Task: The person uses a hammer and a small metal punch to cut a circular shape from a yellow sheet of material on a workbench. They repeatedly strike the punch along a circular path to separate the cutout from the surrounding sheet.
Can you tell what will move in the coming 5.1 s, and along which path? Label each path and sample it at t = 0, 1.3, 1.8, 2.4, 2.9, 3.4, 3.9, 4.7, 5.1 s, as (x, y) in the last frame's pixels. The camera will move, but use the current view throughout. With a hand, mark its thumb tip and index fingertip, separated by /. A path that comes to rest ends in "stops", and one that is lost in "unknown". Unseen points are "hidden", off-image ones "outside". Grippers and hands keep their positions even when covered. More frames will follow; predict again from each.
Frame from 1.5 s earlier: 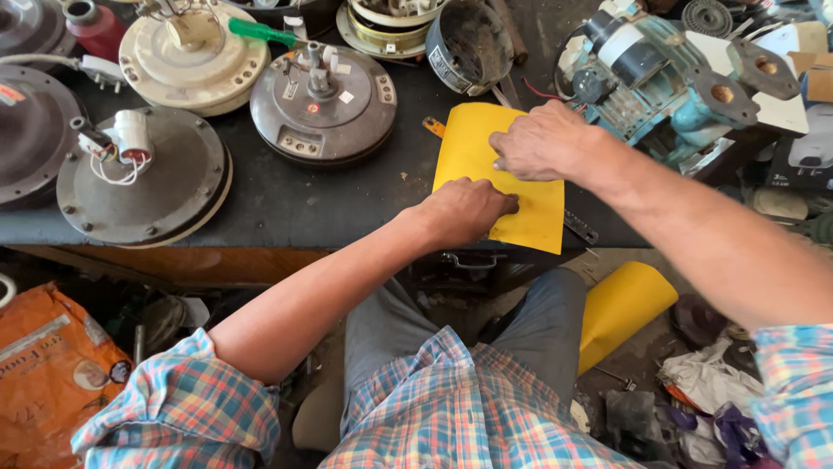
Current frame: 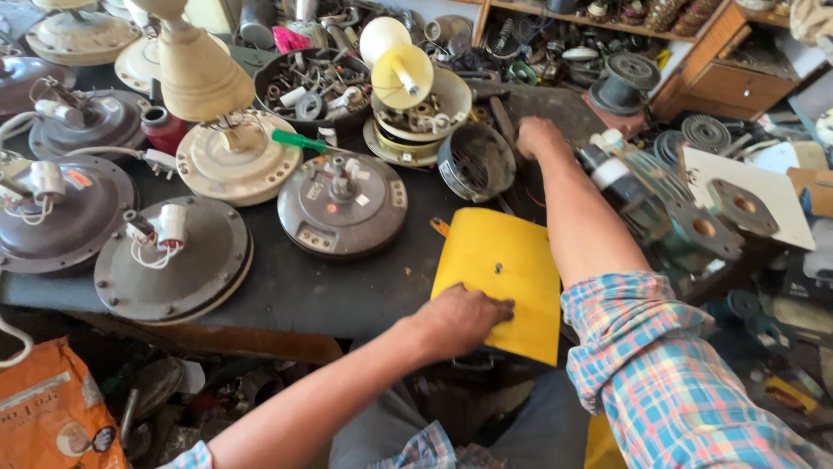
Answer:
wooden-handled hammer: (504, 122) (564, 289) (561, 286) (554, 294) (558, 296) (558, 290) (621, 295) (644, 303) (644, 303)
small metal punch: (498, 268) (498, 268) (498, 268) (498, 268) (498, 268) (498, 268) (498, 268) (485, 346) (484, 342)
left hand: (484, 323)/(508, 312) (475, 322)/(505, 313) (477, 320)/(508, 311) (479, 323)/(510, 309) (480, 319)/(510, 309) (477, 329)/(506, 309) (484, 338)/(519, 310) (482, 354)/(524, 284) (472, 358)/(522, 289)
right hand: (529, 145)/(524, 131) (610, 345)/(594, 300) (617, 349)/(605, 304) (597, 356)/(584, 303) (599, 358)/(591, 308) (596, 355)/(593, 309) (651, 356)/(653, 318) (562, 322)/(573, 286) (534, 329)/(545, 289)

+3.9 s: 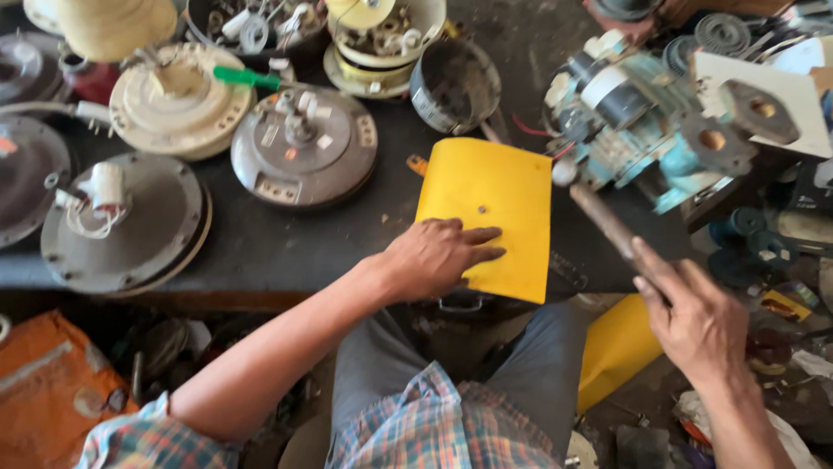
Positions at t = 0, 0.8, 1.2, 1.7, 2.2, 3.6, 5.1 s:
flat yellow sheet: (485, 218) (483, 228) (481, 223) (460, 233) (451, 233) stops
wooden-handled hammer: (607, 223) (668, 258) stops
round metal motor fan cover: (454, 86) (454, 86) (454, 86) (454, 86) (454, 86) (454, 86) (529, 24)
small metal punch: (482, 208) (467, 289) (465, 285) hidden hidden hidden hidden
left hand: (466, 282)/(500, 250) (464, 298)/(505, 221) (455, 302)/(502, 227) (442, 311)/(496, 247) (477, 315)/(495, 249) (474, 326)/(491, 251) (468, 318)/(484, 245)
right hand: (639, 282)/(640, 243) (545, 257)/(557, 218) (517, 267)/(528, 224) (502, 274)/(505, 230) (514, 34)/(509, 21) (504, 44)/(509, 33) (536, 35)/outside

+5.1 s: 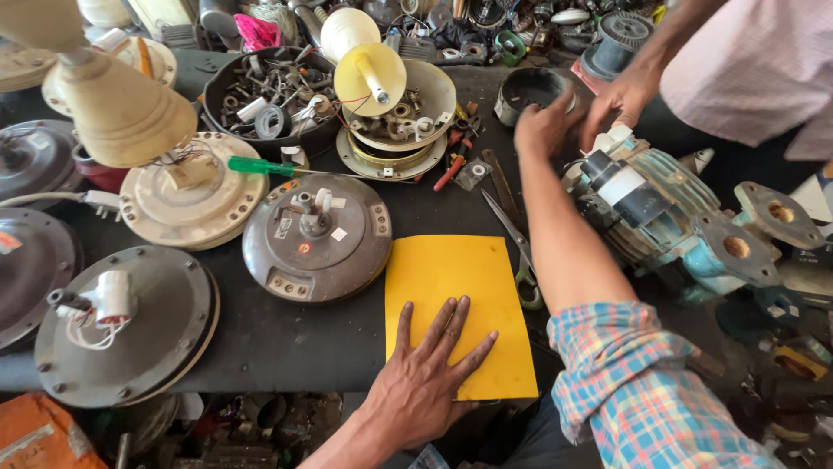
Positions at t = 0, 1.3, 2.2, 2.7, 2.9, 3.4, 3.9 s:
small dark metal piece: hidden hidden hidden (522, 143) (548, 237) (539, 321) (523, 334)
left hand: (478, 409)/(494, 333) (464, 407)/(481, 329) (471, 417)/(487, 340) (495, 411)/(480, 316) (495, 399)/(474, 309) (483, 378)/(469, 312) (477, 386)/(465, 316)
right hand: (538, 105)/(576, 76) (476, 114)/(472, 112) (459, 91)/(456, 88) (516, 155)/(514, 144) (537, 248)/(533, 234) (543, 325)/(534, 313) (526, 337)/(517, 326)

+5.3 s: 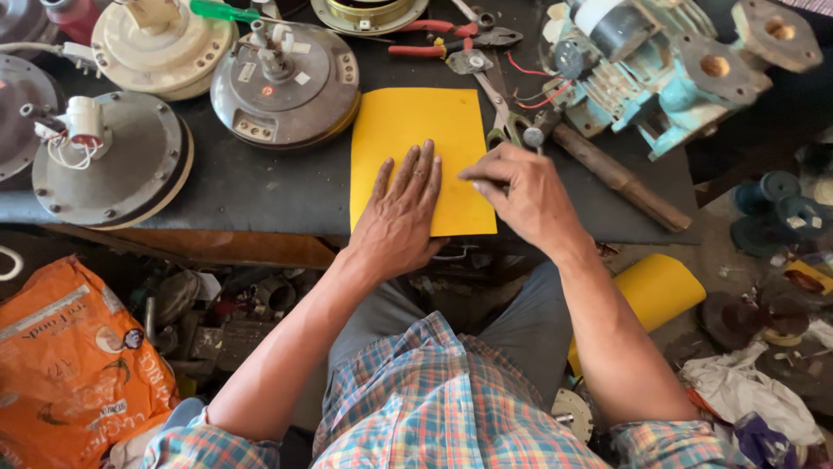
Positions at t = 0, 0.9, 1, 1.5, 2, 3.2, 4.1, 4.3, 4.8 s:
small dark metal piece: (469, 180) (448, 180) (449, 179) (459, 174) (468, 169) (492, 131) (448, 179) stops
left hand: (443, 241)/(435, 157) (438, 235)/(435, 153) (440, 234)/(435, 151) (441, 229)/(439, 148) (461, 226)/(438, 147) (444, 221)/(439, 153) (439, 232)/(433, 151) stops
right hand: (476, 184)/(468, 171) (458, 180)/(462, 176) (455, 174)/(461, 172) (460, 178)/(470, 177) (464, 175)/(472, 168) (491, 135)/(497, 125) (454, 188)/(461, 180) stops

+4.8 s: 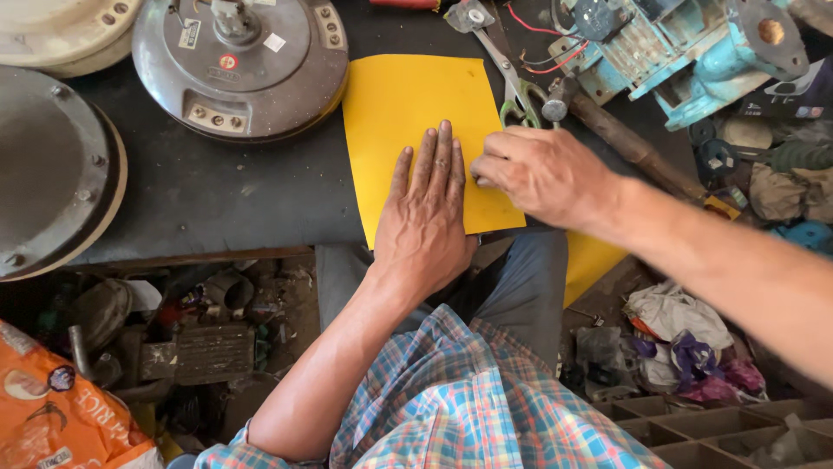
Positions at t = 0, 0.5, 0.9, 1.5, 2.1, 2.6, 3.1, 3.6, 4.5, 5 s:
wooden-handled hammer: (627, 145) (627, 145) (627, 145) (627, 145) (610, 128) (588, 203) (560, 285) (516, 274) (494, 286) (478, 287)
small dark metal piece: (478, 179) (479, 180) (557, 150) (558, 158) (548, 161) stops
left hand: (471, 236)/(452, 145) (467, 231)/(454, 144) (470, 243)/(460, 150) (490, 242)/(459, 155) (469, 249)/(462, 134) (450, 259)/(457, 135) (441, 258)/(458, 138) (443, 255)/(464, 136) (425, 256)/(463, 133) (419, 258)/(465, 133)
right hand: (483, 181)/(491, 174) (485, 186)/(494, 180) (543, 158)/(549, 144) (551, 166)/(565, 147) (613, 152)/(623, 114) (590, 245)/(574, 220) (547, 316)/(567, 274) (500, 306)/(525, 267) (482, 310)/(506, 281) (475, 313)/(498, 284)

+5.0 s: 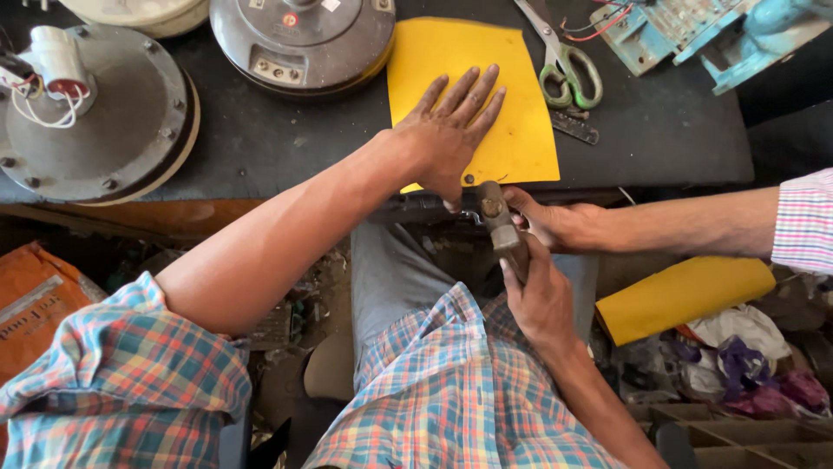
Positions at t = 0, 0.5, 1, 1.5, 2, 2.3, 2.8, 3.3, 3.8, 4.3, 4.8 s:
wooden-handled hammer: (508, 244) (493, 272) (525, 267) (515, 236) (523, 241) (534, 243) (540, 249) (543, 270) (548, 274) (545, 244) (525, 232)
left hand: (452, 210)/(500, 89) (446, 210)/(500, 89) (445, 210)/(502, 88) (445, 210)/(502, 90) (444, 210)/(502, 91) (445, 210)/(502, 91) (446, 211)/(501, 89) (454, 204)/(499, 89) (473, 192)/(501, 89) (472, 199)/(513, 105) (470, 199)/(510, 107)
right hand: (504, 268)/(528, 239) (492, 291)/(511, 262) (506, 291)/(523, 260) (508, 279)/(525, 256) (510, 278)/(533, 253) (520, 285)/(540, 260) (518, 277)/(541, 252) (532, 306)/(546, 281) (538, 308)/(549, 281) (533, 269)/(545, 247) (528, 272)/(543, 248)

